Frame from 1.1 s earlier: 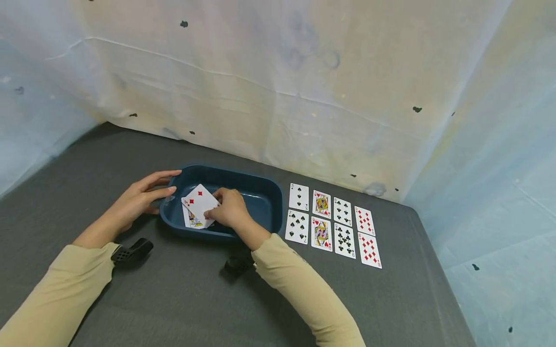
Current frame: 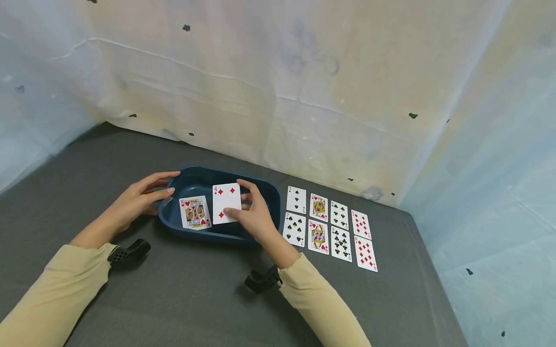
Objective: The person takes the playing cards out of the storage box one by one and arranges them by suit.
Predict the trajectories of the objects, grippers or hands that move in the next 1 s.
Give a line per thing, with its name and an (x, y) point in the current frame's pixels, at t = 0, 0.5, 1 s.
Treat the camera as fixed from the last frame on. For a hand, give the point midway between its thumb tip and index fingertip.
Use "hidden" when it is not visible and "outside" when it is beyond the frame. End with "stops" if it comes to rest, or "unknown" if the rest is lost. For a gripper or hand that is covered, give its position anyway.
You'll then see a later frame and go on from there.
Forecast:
four of diamonds playing card: (227, 203) (241, 201) (260, 206)
right hand: (226, 196) (242, 194) (262, 200)

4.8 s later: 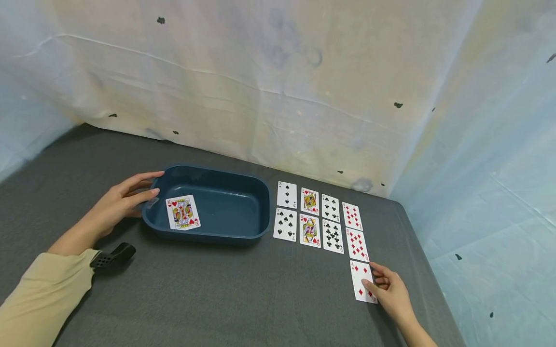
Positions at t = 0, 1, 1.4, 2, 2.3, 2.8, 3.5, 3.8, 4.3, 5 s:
right hand: (364, 275) (358, 256) (333, 239) (294, 224) (264, 213) (227, 202) (180, 198) (170, 203) (176, 211) (185, 210)

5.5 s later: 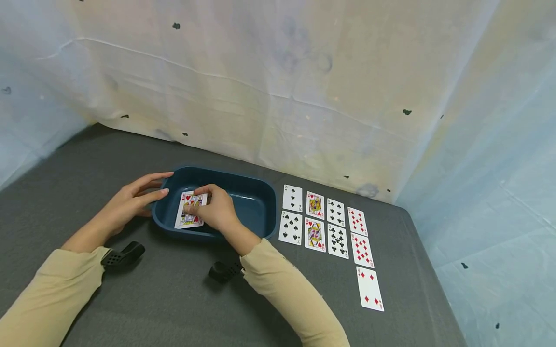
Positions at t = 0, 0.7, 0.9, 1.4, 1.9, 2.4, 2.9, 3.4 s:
king of hearts playing card: (191, 209) (222, 213) (233, 216) (271, 228) (298, 246) (312, 265) (315, 270) (315, 271)
right hand: (185, 202) (217, 203) (229, 207) (266, 219) (294, 236) (308, 253) (312, 259) (312, 262)

